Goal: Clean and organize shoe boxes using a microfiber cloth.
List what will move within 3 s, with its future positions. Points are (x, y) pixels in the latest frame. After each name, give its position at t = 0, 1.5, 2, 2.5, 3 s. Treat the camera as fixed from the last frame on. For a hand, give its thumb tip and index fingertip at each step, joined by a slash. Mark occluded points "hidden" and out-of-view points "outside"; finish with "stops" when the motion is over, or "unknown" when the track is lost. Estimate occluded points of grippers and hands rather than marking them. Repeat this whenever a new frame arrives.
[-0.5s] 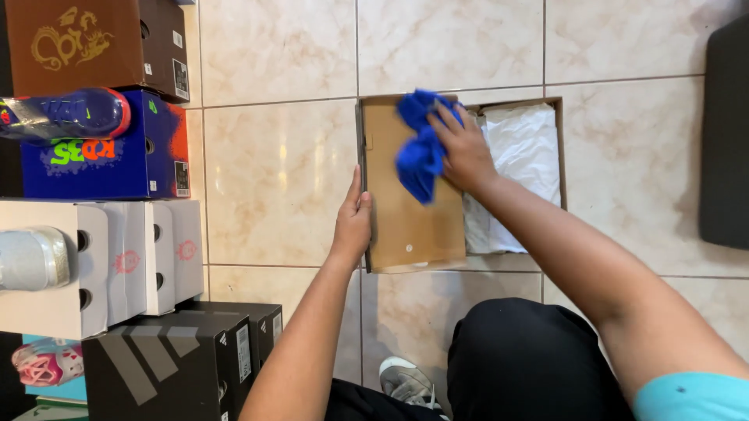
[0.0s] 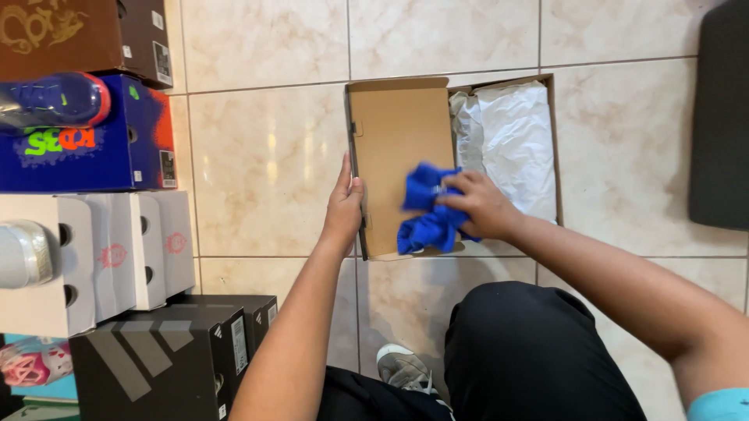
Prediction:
blue microfiber cloth: (431, 210) (554, 176) (679, 204) (524, 229) (408, 198)
black Adidas shoe box: (454, 166) (514, 154) (494, 164) (480, 158) (285, 102)
left hand: (361, 180)/(351, 151) (510, 197)/(504, 156) (472, 213)/(440, 171) (447, 199)/(417, 177) (244, 211)/(215, 154)
right hand: (452, 225)/(433, 205) (558, 188)/(558, 177) (674, 193)/(683, 163) (510, 204)/(510, 197) (371, 154)/(382, 153)

